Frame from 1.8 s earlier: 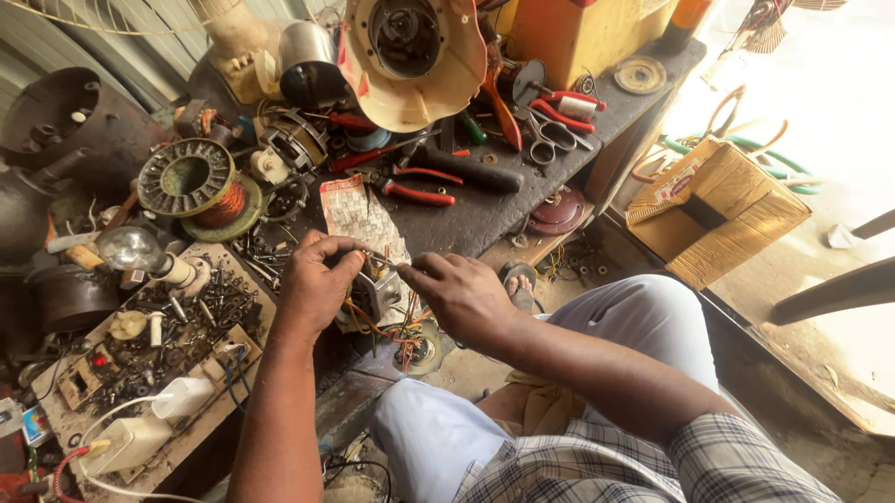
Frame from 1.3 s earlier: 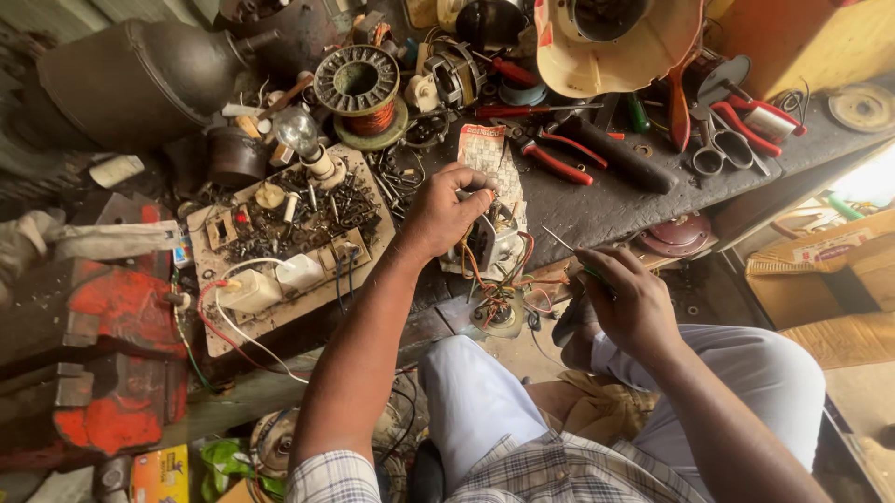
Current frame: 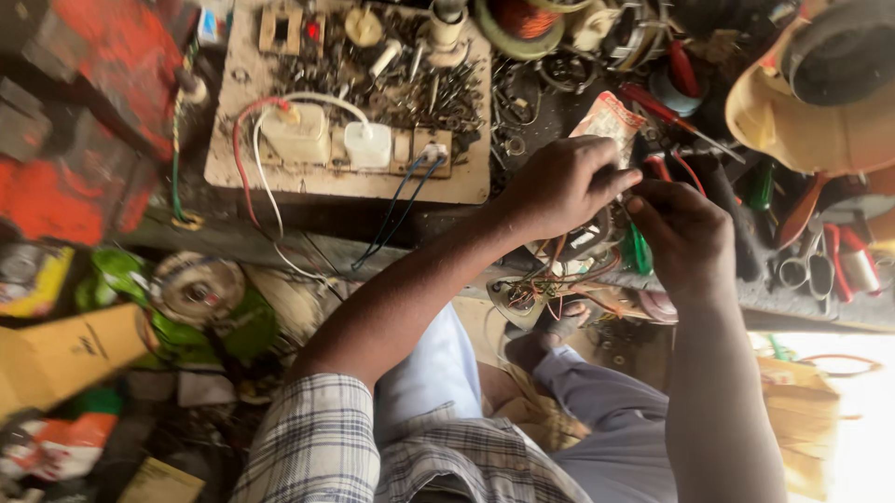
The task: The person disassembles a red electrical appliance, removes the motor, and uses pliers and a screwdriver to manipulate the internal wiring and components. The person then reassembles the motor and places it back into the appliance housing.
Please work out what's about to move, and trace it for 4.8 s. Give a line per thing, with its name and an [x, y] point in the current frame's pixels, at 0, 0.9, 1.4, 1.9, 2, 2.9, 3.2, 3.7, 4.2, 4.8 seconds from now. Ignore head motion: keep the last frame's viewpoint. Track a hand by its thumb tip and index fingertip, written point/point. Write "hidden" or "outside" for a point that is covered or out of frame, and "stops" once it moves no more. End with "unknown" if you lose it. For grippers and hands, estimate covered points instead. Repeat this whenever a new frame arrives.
small black and brass brush holder: hidden hidden [676, 175] [718, 161] [712, 168] [625, 322] [623, 341] [614, 357] [617, 367] [595, 367]
small grey carbon brush: hidden hidden hidden hidden hidden [608, 325] [611, 353] [607, 372] [612, 378] [605, 388]
left hand: [635, 180]/[601, 175] [655, 162]/[634, 163] [644, 163]/[626, 167] [638, 162]/[622, 178] [635, 162]/[617, 173] [604, 337]/[622, 316] [609, 363]/[624, 346] [606, 385]/[619, 367] [609, 392]/[623, 375] [616, 408]/[626, 385]
right hand: [632, 205]/[634, 187] [664, 196]/[653, 177] [679, 194]/[669, 173] [721, 182]/[716, 163] [713, 186]/[707, 167] [637, 335]/[636, 316] [620, 367]/[635, 336] [605, 380]/[618, 344] [610, 386]/[621, 349] [593, 390]/[593, 352]

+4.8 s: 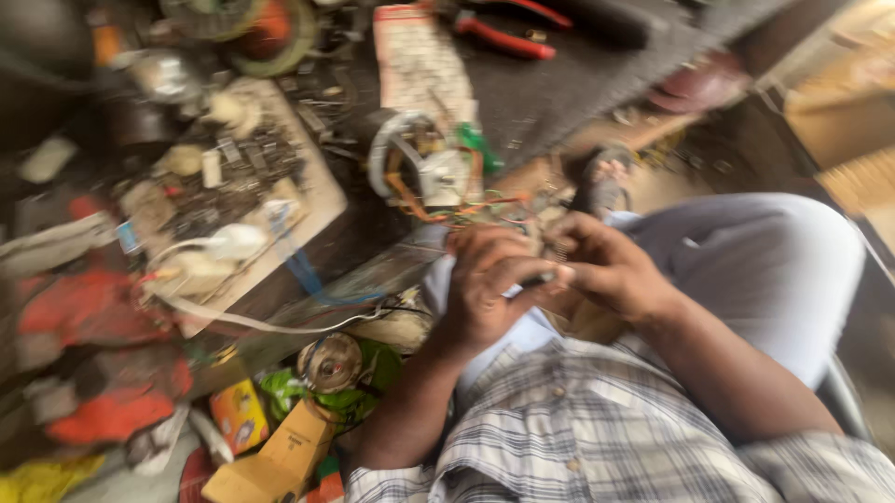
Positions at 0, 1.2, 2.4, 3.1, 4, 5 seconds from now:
small electric motor with coloured wires: [420, 165] [420, 165] [423, 172] [437, 203] [425, 162] [427, 165]
left hand: [563, 288]/[550, 265] [375, 162]/[337, 122] [411, 117]/[400, 122] [398, 154]/[401, 123] [394, 98]/[405, 98] [430, 126]/[425, 108]
right hand: [564, 274]/[550, 238] [576, 246]/[565, 218] [541, 272]/[536, 250] [507, 275]/[509, 178] [463, 220]/[468, 144] [478, 150]/[477, 122]

